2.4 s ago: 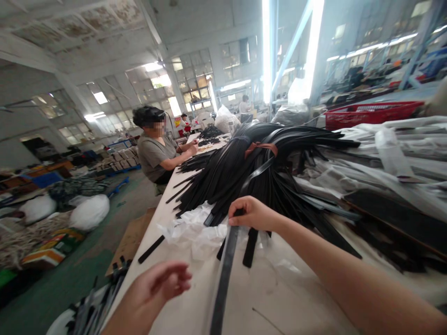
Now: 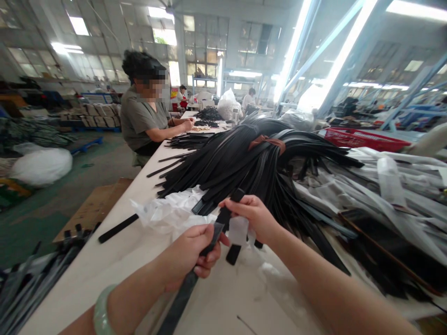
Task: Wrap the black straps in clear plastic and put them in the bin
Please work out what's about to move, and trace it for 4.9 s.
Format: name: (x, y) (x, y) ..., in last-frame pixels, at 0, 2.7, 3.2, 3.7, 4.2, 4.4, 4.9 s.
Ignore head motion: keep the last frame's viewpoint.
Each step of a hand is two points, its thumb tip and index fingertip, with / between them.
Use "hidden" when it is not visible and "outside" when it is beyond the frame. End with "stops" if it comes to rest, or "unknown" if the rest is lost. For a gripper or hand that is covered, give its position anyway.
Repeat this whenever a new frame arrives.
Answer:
clear plastic sleeve: hidden (168, 265) (163, 295) (185, 290) (190, 285) stops
black strap: hidden hidden (235, 206) (238, 188) (261, 177) (263, 175) (268, 172)
left hand: (221, 223)/(226, 244) (172, 190)/(171, 191) (203, 215)/(194, 225) (218, 229)/(212, 233) (214, 223)/(211, 225) (214, 224)/(211, 226) (215, 220)/(211, 227)
right hand: (229, 201)/(223, 208) (222, 251)/(220, 245) (218, 214)/(230, 234) (226, 206)/(235, 213) (247, 186)/(248, 191) (241, 191)/(244, 194) (246, 187)/(247, 190)

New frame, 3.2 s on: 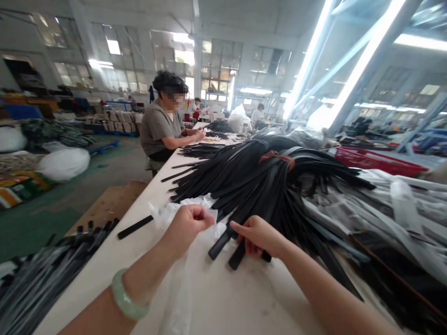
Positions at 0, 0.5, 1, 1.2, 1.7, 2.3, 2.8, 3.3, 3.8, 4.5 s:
clear plastic sleeve: (180, 288) (199, 288) (202, 285) (202, 287) (200, 285) (202, 285) (195, 284) (204, 292) stops
black strap: (244, 216) (249, 198) (273, 189) (275, 188) (280, 185) (265, 193) (251, 202) (252, 208) (232, 237) (231, 244)
left hand: (217, 220)/(209, 228) (230, 235)/(224, 238) (226, 229)/(222, 230) (226, 230)/(222, 232) (227, 226)/(223, 233) (232, 223)/(229, 227) (234, 230)/(226, 213) (236, 237)/(238, 259) (233, 233)/(240, 250) (232, 233)/(239, 252)
right hand: (228, 222)/(239, 242) (237, 214)/(245, 222) (261, 197)/(260, 201) (254, 201)/(256, 204) (259, 198)/(259, 201) (247, 201)/(249, 207) (231, 222)/(233, 227) (248, 200)/(241, 210) (238, 211)/(231, 223) (253, 197)/(247, 205)

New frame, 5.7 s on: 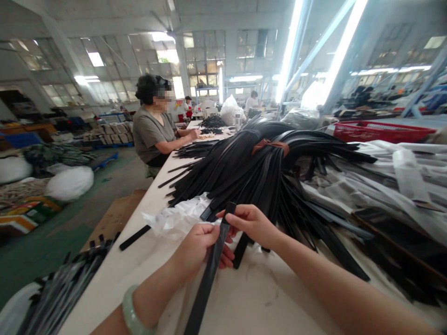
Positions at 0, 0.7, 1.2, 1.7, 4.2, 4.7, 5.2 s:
clear plastic sleeve: (203, 298) hidden (13, 311) hidden hidden hidden hidden
black strap: (211, 270) hidden (13, 311) hidden hidden hidden hidden
clear plastic sleeve: hidden hidden hidden hidden hidden (221, 228) (224, 241)

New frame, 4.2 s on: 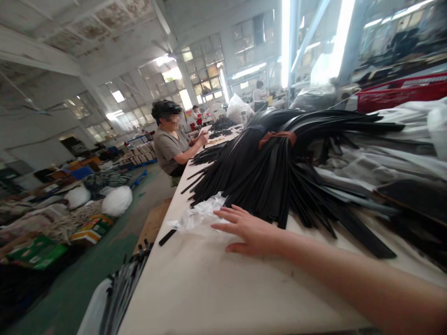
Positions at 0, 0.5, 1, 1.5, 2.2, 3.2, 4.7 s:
clear plastic sleeve: hidden (231, 218) (235, 229) (219, 253) (219, 262) (229, 252) (211, 289)
black strap: hidden hidden hidden (256, 187) (262, 196) (266, 187) (236, 238)
right hand: (229, 258)/(212, 229) (241, 187)/(233, 202) (236, 198)/(239, 202) (246, 223)/(243, 219) (246, 204)/(246, 204) (244, 218)/(247, 222) (237, 214)/(251, 222)

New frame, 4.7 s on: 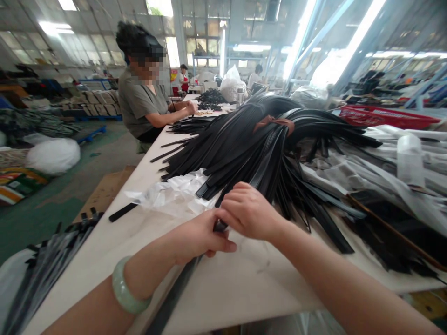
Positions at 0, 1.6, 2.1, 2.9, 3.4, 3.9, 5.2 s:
black strap: (218, 226) (192, 269) hidden hidden hidden hidden hidden
clear plastic sleeve: hidden hidden hidden hidden (210, 216) (227, 217) (207, 238)
left hand: (239, 250)/(233, 230) (234, 258)/(227, 233) unknown
right hand: (225, 198)/(237, 209) (216, 229)/(220, 230) (229, 205)/(220, 191) (223, 202)/(215, 196) (221, 224)/(218, 222) (233, 177)/(236, 192) (229, 187)/(234, 189)

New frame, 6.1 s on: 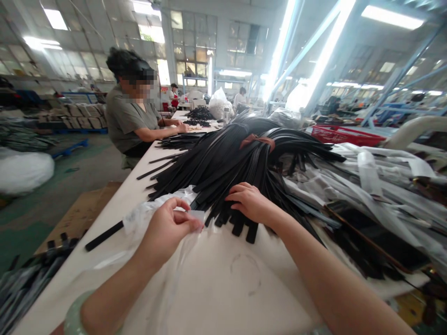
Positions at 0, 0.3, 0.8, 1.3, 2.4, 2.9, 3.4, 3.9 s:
clear plastic sleeve: (178, 274) (180, 286) (186, 267) (191, 253) (174, 286) (176, 281) (193, 278) (169, 302)
black strap: (236, 191) (237, 191) (248, 180) (255, 183) (238, 193) (233, 209) (226, 230) (214, 236)
left hand: (204, 220)/(189, 212) (208, 230)/(195, 217) unknown
right hand: (231, 206)/(225, 202) (230, 204)/(230, 206) (229, 190)/(228, 191) (222, 206)/(220, 207) (227, 214)/(234, 220) (226, 219)/(233, 224) (227, 218)/(235, 223) (227, 211)/(229, 217)

